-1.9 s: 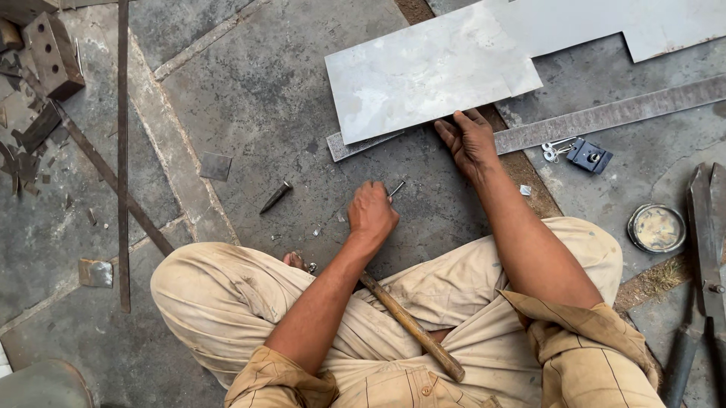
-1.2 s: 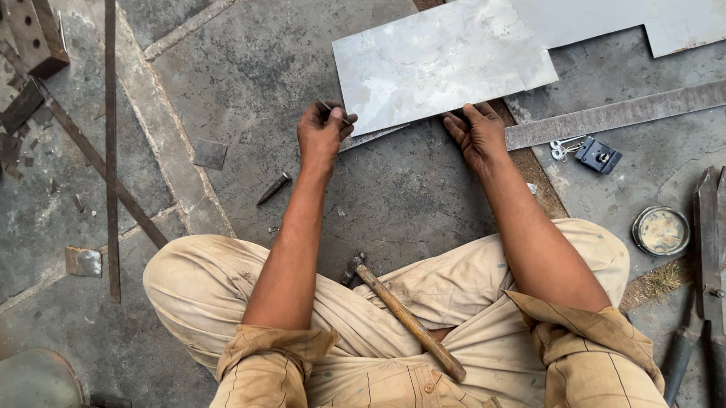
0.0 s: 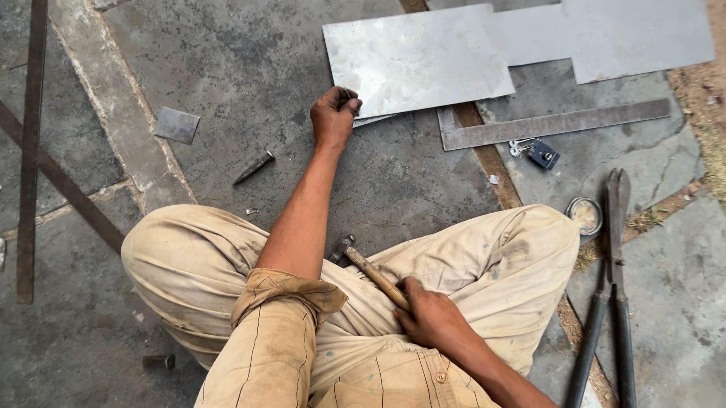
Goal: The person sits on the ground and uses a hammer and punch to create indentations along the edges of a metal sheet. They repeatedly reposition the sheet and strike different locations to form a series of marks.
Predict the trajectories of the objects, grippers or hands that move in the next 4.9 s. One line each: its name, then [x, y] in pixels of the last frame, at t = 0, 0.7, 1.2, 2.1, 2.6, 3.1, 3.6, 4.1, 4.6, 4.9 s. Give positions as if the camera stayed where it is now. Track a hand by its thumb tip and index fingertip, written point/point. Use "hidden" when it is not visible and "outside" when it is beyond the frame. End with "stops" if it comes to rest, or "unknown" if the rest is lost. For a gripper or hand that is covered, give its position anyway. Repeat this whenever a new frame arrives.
notched metal sheet: [531, 35] [531, 35] [531, 35] [531, 35] [531, 35] [514, 38] [416, 59] [422, 55] stops
wooden-handled ball-peen hammer: [388, 288] [529, 133] [464, 133] [393, 254] [396, 251] stops
small thin steel punch: [351, 102] [362, 108] [362, 108] hidden hidden [296, 86] hidden hidden hidden [338, 88]
left hand: [356, 100]/[356, 98] [361, 107]/[362, 107] [360, 108]/[362, 108] [371, 118]/[372, 115] [325, 105]/[317, 119] [310, 74]/[297, 93] [174, 115]/[195, 123] [194, 124]/[213, 132] [228, 125]/[231, 117] [343, 85]/[346, 79]
right hand: [395, 311]/[403, 291] [467, 201]/[471, 188] [432, 177]/[441, 177] [400, 275]/[401, 281] [404, 272]/[407, 284] stops

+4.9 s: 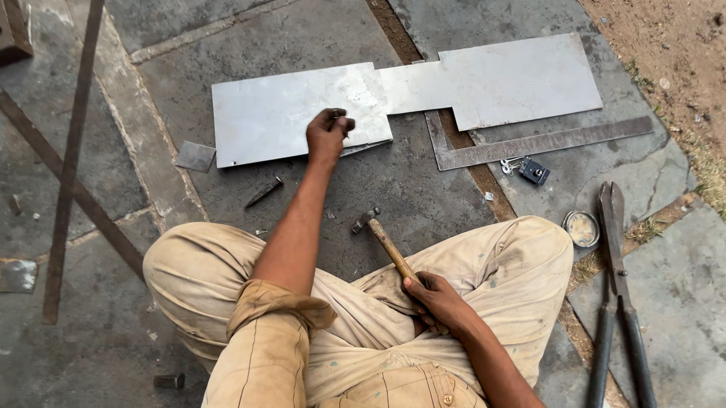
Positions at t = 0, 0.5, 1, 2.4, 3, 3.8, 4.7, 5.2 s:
notched metal sheet: [413, 87] [413, 87] [413, 87] [413, 87] [413, 87] [413, 87] [409, 85] [396, 91]
wooden-handled ball-peen hammer: [399, 262] [399, 256] [442, 204] [424, 146] [402, 164] [408, 175] [422, 182] [420, 183]
small thin steel punch: [338, 118] [346, 124] [350, 125] [357, 132] [359, 134] hidden hidden hidden
left hand: [342, 115]/[345, 110] [352, 124]/[356, 119] [353, 127]/[358, 122] [358, 134]/[365, 133] [359, 135]/[364, 132] [369, 134]/[374, 134] [321, 134]/[329, 145] [303, 141]/[310, 147]
right hand: [405, 277]/[411, 294] [405, 275]/[410, 290] [435, 246]/[432, 245] [409, 183]/[418, 187] [401, 194]/[418, 199] [408, 200]/[421, 206] [416, 196]/[416, 208] [416, 196]/[415, 209]

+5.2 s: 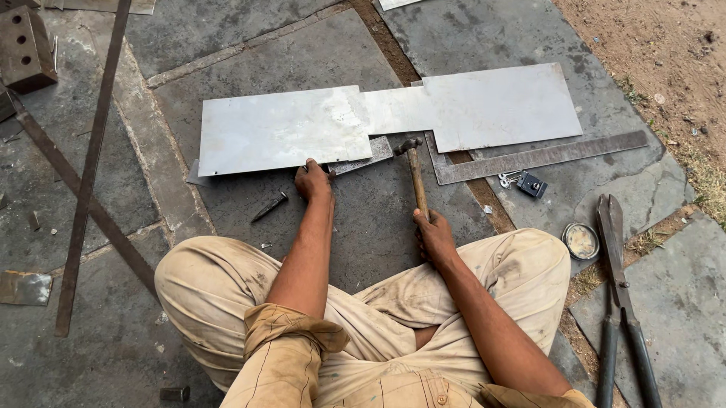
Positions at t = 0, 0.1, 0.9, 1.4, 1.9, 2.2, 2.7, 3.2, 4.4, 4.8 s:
wooden-handled ball-peen hammer: [420, 197] [420, 197] [411, 193] [405, 195] [405, 194] [406, 192] [399, 199] [413, 195] [469, 155] [407, 174]
small thin steel punch: hidden hidden [342, 142] [340, 143] [340, 143] [339, 144] [354, 152] [352, 151] [359, 150] [358, 149]
left hand: [308, 158]/[314, 163] [308, 158]/[316, 164] [350, 137]/[352, 136] [346, 137]/[348, 136] [346, 137]/[347, 137] [345, 138]/[346, 138] [350, 139]/[350, 140] [351, 140]/[351, 142] [360, 150]/[360, 150] [360, 149]/[357, 151]
right hand: [416, 209]/[416, 222] [415, 209]/[415, 222] [409, 214]/[419, 228] [405, 213]/[414, 224] [403, 213]/[413, 220] [403, 213]/[414, 219] [401, 221]/[412, 231] [413, 219]/[418, 229] [418, 195]/[425, 199] [404, 208]/[417, 213]

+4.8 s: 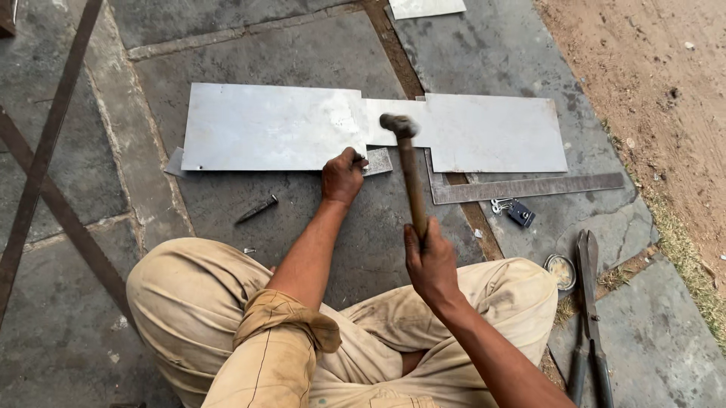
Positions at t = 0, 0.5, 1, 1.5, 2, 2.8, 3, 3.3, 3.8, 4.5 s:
notched metal sheet: [396, 122] [396, 122] [396, 122] [400, 125] [400, 123] [464, 118] stops
wooden-handled ball-peen hammer: [414, 195] [400, 203] [411, 218] [416, 231] [419, 230] [427, 229] [422, 228] [407, 233] [387, 242] [407, 233]
left hand: [361, 159]/[358, 161] [363, 159]/[359, 161] [365, 154]/[361, 153] [369, 157]/[370, 159] [258, 167]/[263, 173] [345, 161]/[348, 175] [342, 160]/[349, 172] [343, 160]/[343, 173] [341, 160]/[344, 174] [305, 159]/[313, 185]
right hand: [408, 229]/[420, 236] [402, 232]/[411, 243] [408, 239]/[416, 256] [414, 253]/[415, 269] [417, 252]/[415, 269] [424, 250]/[420, 266] [419, 248]/[416, 264] [406, 257]/[410, 271] [392, 265]/[405, 281] [406, 252]/[407, 270]

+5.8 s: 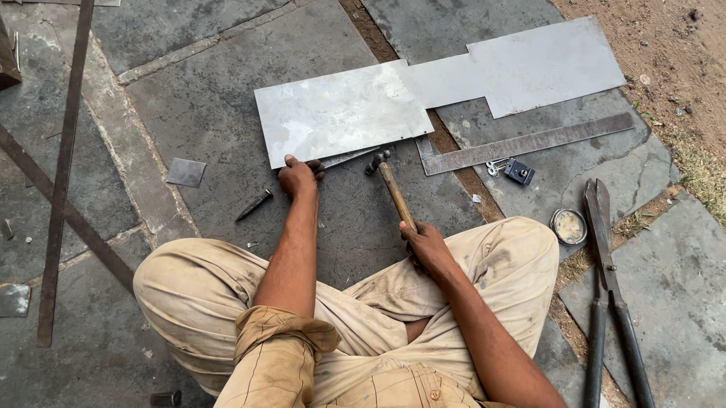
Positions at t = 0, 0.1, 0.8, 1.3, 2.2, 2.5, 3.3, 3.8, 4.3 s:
wooden-handled ball-peen hammer: [400, 205] [401, 204] [400, 206] [401, 204] [397, 163] [385, 176] [407, 173] [401, 189] [366, 228]
small thin steel punch: hidden hidden [335, 135] [337, 137] [347, 141] [348, 143] [341, 134] [343, 127] hidden
left hand: [285, 156]/[310, 163] [285, 158]/[307, 163] [341, 133]/[342, 126] [342, 134]/[344, 129] [352, 142]/[352, 137] [351, 142]/[351, 137] [350, 131]/[352, 133] [342, 130]/[345, 129] [312, 150]/[329, 166]
right hand: [401, 221]/[405, 241] [401, 221]/[406, 241] [400, 221]/[404, 241] [402, 222]/[405, 241] [399, 196]/[407, 208] [386, 201]/[404, 210] [406, 189]/[415, 205] [402, 204]/[403, 222] [406, 216]/[406, 238]

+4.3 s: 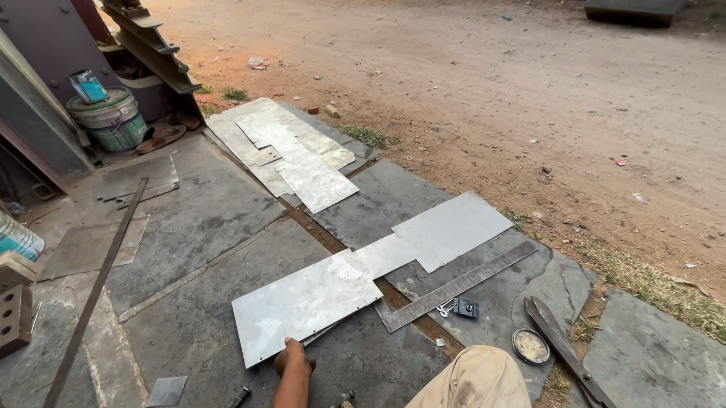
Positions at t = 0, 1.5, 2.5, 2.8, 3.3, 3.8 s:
notched metal sheet: [383, 255] [325, 269] [268, 305] stops
wooden-handled ball-peen hammer: [346, 401] outside outside stops
small thin steel punch: hidden hidden hidden [300, 365] [312, 360] [296, 330]
left hand: [285, 336]/[302, 348] [169, 307]/[171, 310] [221, 314]/[222, 321] [300, 336]/[302, 341] [310, 333]/[314, 337] [291, 319]/[292, 318]
right hand: [376, 375]/[384, 400] outside [356, 405]/outside [363, 302]/[363, 307] [365, 296]/[368, 301] [366, 300]/[364, 306]

